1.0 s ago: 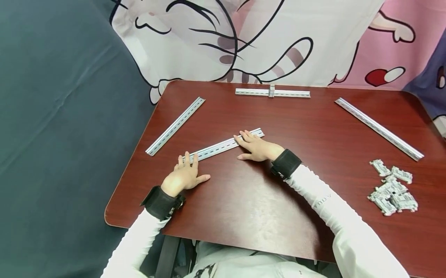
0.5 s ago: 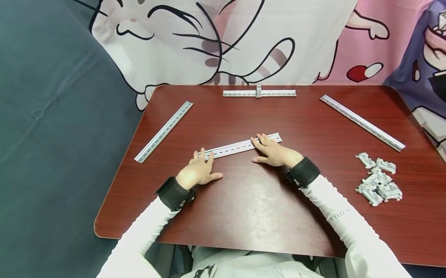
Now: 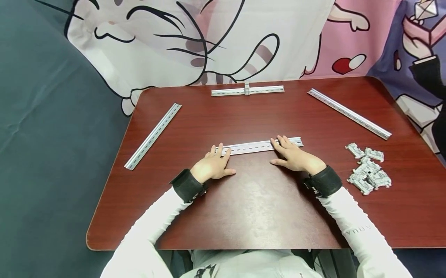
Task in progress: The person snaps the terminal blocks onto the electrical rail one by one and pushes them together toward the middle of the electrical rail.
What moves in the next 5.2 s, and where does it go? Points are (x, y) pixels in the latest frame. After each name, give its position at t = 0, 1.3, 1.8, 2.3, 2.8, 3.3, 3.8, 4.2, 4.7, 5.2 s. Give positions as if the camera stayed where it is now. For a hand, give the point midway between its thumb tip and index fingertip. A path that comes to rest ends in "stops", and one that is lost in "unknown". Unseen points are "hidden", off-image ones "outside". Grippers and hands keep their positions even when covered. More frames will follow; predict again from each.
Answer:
slotted metal DIN rail: (258, 147) (268, 154) (268, 153) (267, 153) (264, 154) (267, 154) stops
grey terminal block: (355, 150) (352, 149) (345, 146) (338, 144) (282, 140) (230, 154) (228, 151) (226, 151) (228, 154) (230, 157)
right hand: (265, 150) (356, 148) unknown

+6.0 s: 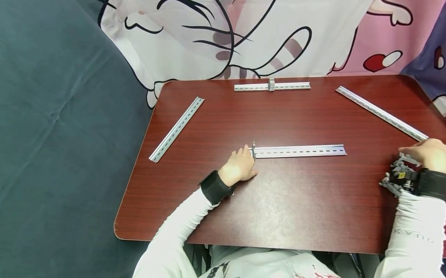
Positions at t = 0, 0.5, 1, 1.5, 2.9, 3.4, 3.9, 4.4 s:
grey terminal block: (409, 159) (397, 150) (388, 143) (325, 138) (261, 149) stops

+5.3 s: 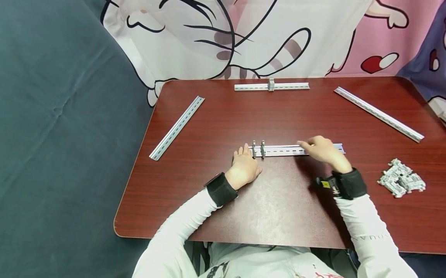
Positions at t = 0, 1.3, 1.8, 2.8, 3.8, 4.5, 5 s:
grey terminal block: (399, 168) (393, 165) (384, 164) (340, 149) (326, 147) (327, 145) (316, 145)
right hand: (298, 148) (395, 167) (386, 166) (336, 147) (323, 143) (322, 147) (311, 149)

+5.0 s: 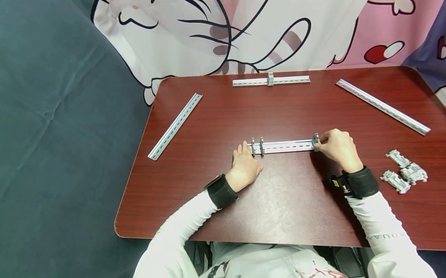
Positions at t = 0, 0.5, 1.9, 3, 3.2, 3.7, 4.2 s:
grey terminal block: (262, 147) (262, 147) (261, 145) (273, 144) (280, 142) (284, 142) (288, 141)
grey terminal block: (316, 141) (301, 143) (288, 140) stops
right hand: (312, 146) (298, 147) (260, 153) (273, 151) (279, 150) (285, 150) (289, 149)

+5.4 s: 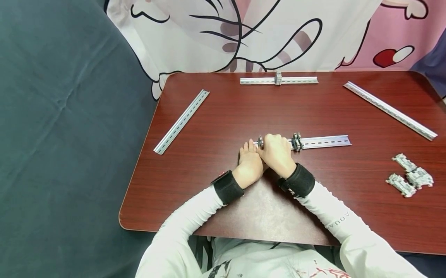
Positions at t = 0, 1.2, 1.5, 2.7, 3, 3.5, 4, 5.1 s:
grey terminal block: (261, 143) (270, 142) (271, 142) (272, 141) (273, 141) (274, 141) (276, 141) (286, 140)
right hand: (256, 150) (269, 149) (270, 150) (271, 150) (272, 150) (274, 150) (276, 150) (286, 148)

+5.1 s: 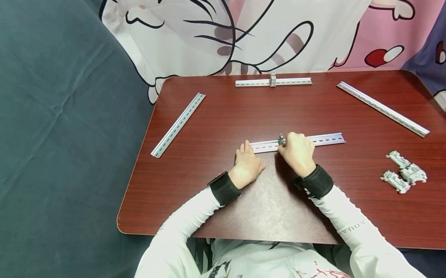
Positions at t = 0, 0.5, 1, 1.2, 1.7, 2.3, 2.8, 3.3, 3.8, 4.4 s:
slotted metal DIN rail: (297, 142) (297, 143) (297, 142) (298, 142) (297, 143) (299, 143) (298, 142) (288, 131) (280, 113) (277, 99)
grey terminal block: (282, 141) (286, 140) (288, 139) (289, 139) (288, 140) (290, 140) (289, 141) (281, 129) (273, 110) (270, 97)
grey terminal block: hidden hidden (291, 138) (291, 138) (291, 139) (293, 139) (292, 141) (284, 128) (275, 110) (272, 96)
grey terminal block: hidden hidden (294, 137) (295, 138) (294, 138) (296, 139) (295, 141) (287, 128) (278, 110) (274, 96)
left hand: (255, 161) (255, 161) (255, 161) (255, 161) (255, 161) (255, 159) (267, 155) (259, 140) (251, 119) (248, 102)
right hand: (282, 148) (286, 147) (288, 148) (289, 146) (289, 150) (293, 148) (317, 138) (307, 127) (298, 110) (295, 96)

